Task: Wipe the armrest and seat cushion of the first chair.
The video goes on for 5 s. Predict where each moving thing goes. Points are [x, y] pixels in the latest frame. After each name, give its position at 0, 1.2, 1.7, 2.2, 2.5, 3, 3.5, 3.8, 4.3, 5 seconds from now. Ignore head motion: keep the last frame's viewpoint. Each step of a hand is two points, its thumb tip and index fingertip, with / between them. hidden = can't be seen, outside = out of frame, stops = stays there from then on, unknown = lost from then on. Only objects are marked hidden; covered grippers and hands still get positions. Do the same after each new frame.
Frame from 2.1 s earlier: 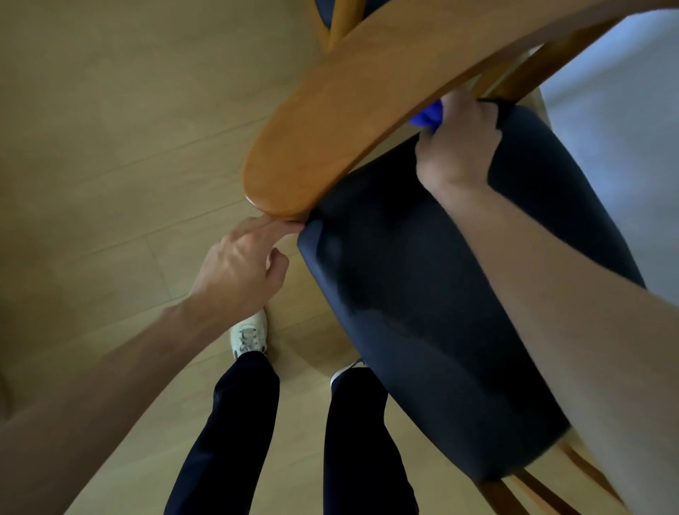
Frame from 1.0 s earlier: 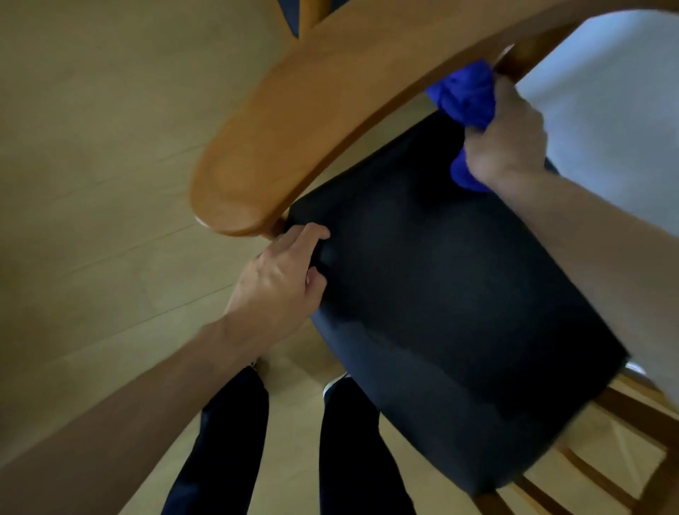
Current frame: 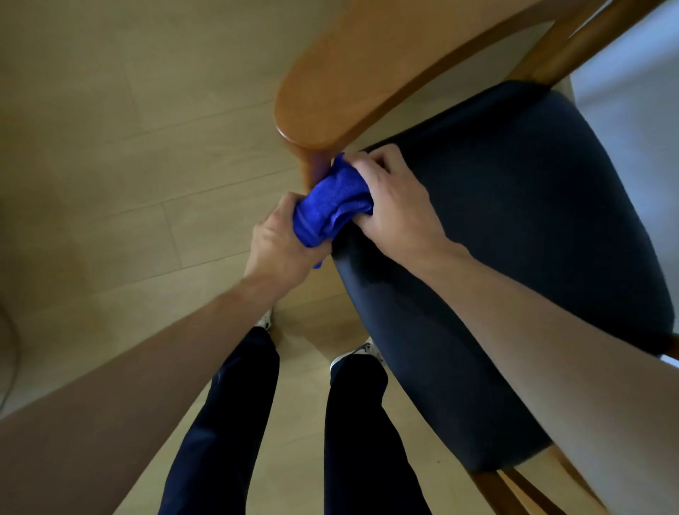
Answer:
blue cleaning cloth: [333, 203] [379, 280] [383, 261] [375, 241] [402, 333] [427, 334] [465, 426] [475, 307] [462, 458] [471, 458]
left hand: [332, 241]/[312, 210] [357, 323]/[355, 291] [357, 309]/[353, 273] [355, 277]/[347, 242] [389, 384]/[382, 360] [415, 372]/[403, 349] [444, 445]/[447, 410] [446, 320]/[478, 290] [427, 453]/[465, 440] [460, 454]/[483, 453]
right hand: [356, 208]/[348, 167] [407, 279]/[380, 238] [401, 263]/[384, 229] [386, 242]/[373, 210] [415, 338]/[395, 314] [447, 329]/[427, 307] [466, 441]/[486, 398] [492, 320]/[507, 283] [462, 482]/[494, 439] [446, 474]/[497, 468]

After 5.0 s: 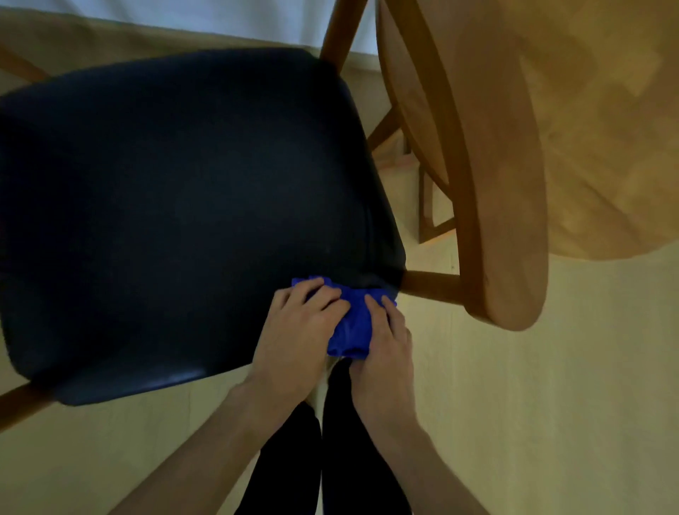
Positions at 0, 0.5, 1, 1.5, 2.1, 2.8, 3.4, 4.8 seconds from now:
blue cleaning cloth: [350, 317] [358, 193] [359, 191] [347, 300] [325, 318] [272, 358] [267, 264] [275, 61]
left hand: [335, 334]/[347, 306] [328, 203]/[359, 173] [326, 194]/[362, 165] [327, 311]/[363, 284] [299, 315]/[339, 290] [256, 360]/[298, 319] [200, 251]/[195, 173] [81, 182]/[61, 121]
right hand: [361, 344]/[372, 291] [364, 221]/[378, 173] [370, 220]/[393, 161] [350, 320]/[365, 268] [328, 351]/[345, 296] [266, 396]/[288, 340] [276, 316]/[262, 252] [276, 91]/[297, 29]

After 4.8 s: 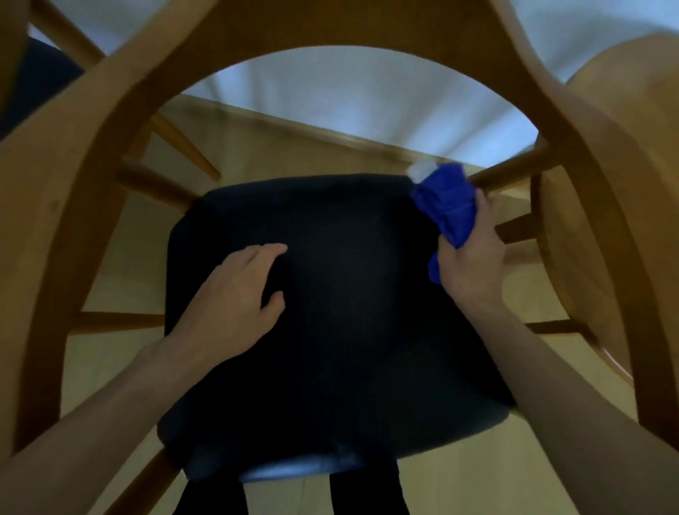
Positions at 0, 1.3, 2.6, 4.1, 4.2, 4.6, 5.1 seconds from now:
blue cleaning cloth: [447, 206] [221, 193] [431, 219] [254, 208] [213, 240] [263, 307] [320, 288]
left hand: [282, 287]/[280, 237] [212, 265]/[208, 228] [233, 337]/[228, 289] [193, 414]/[176, 369] [183, 430]/[162, 385] [202, 434]/[193, 385] [214, 415]/[212, 365]
right hand: [444, 229]/[473, 187] [246, 218]/[234, 172] [428, 246]/[442, 203] [277, 233]/[260, 183] [241, 266]/[217, 219] [307, 325]/[265, 284] [328, 337]/[336, 280]

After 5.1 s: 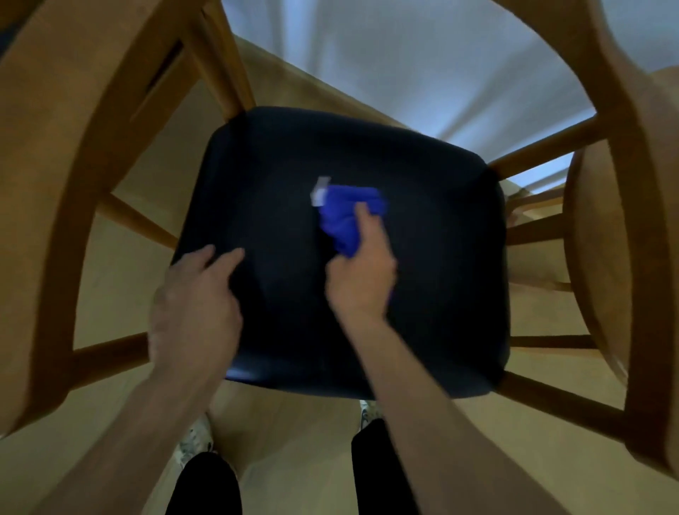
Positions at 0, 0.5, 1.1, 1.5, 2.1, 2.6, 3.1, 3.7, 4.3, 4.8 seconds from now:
blue cleaning cloth: [348, 214] [497, 246] [274, 266] [185, 319] [227, 336] [502, 310] [446, 309] [207, 315] [225, 402] [192, 359]
left hand: [224, 293]/[234, 250] [285, 307]/[295, 263] [220, 356]/[218, 307] [198, 410]/[195, 356] [216, 404]/[224, 383] [347, 315]/[358, 283] [238, 372]/[245, 332] [157, 436]/[172, 391] [159, 431]/[169, 395] [199, 391]/[179, 402]
right hand: [343, 262]/[364, 212] [491, 272]/[505, 235] [317, 291]/[290, 233] [231, 338]/[178, 304] [280, 350]/[227, 319] [474, 348]/[523, 311] [448, 356]/[471, 304] [209, 361]/[227, 292] [245, 406]/[199, 399] [203, 335]/[174, 329]

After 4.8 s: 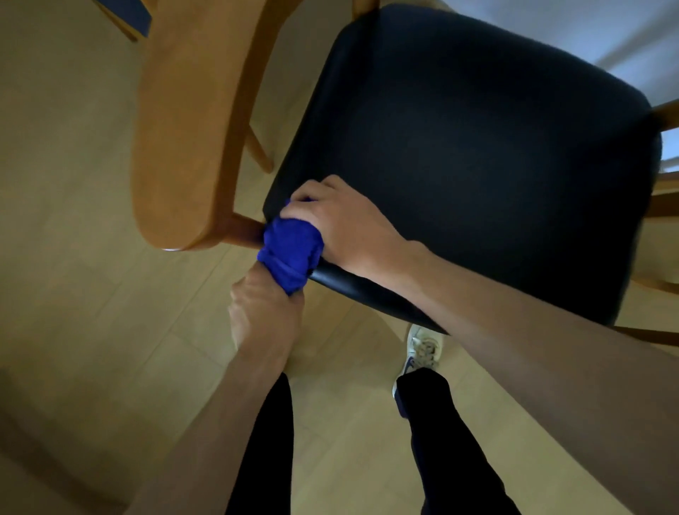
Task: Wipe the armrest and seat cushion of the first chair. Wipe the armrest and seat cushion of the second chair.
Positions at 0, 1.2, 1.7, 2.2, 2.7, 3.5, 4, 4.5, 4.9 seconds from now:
blue cleaning cloth: [292, 248] [528, 237] [146, 27] [188, 49] outside outside hidden hidden hidden
left hand: [292, 281]/[274, 285] [489, 261]/[485, 216] [97, 16]/outside [178, 78]/[144, 33] outside outside unknown
right hand: [307, 227]/[283, 216] [543, 293]/[559, 238] outside outside outside outside unknown

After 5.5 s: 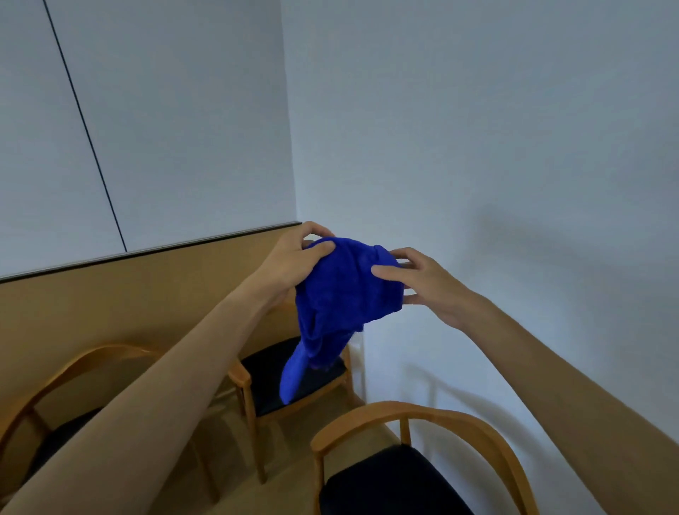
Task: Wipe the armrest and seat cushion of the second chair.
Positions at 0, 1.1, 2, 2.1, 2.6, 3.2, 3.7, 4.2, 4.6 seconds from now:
blue cleaning cloth: [339, 297] [321, 260] [331, 260] [321, 266] [333, 267] [344, 272] [344, 273] [341, 288] [352, 304]
left hand: [332, 240]/[336, 235] [300, 248]/[308, 240] [328, 211]/[336, 207] [332, 204]/[337, 201] [336, 198]/[342, 188] [334, 220]/[341, 206] [356, 241]/[366, 249] [355, 255]/[368, 252] [345, 280]/[345, 276]
right hand: [372, 270]/[379, 257] [316, 206]/[308, 208] [339, 220]/[329, 226] [352, 221]/[345, 233] [358, 244]/[363, 278] [346, 231]/[341, 229] [356, 221]/[354, 219] [366, 249]/[364, 260] [369, 276]/[372, 273]

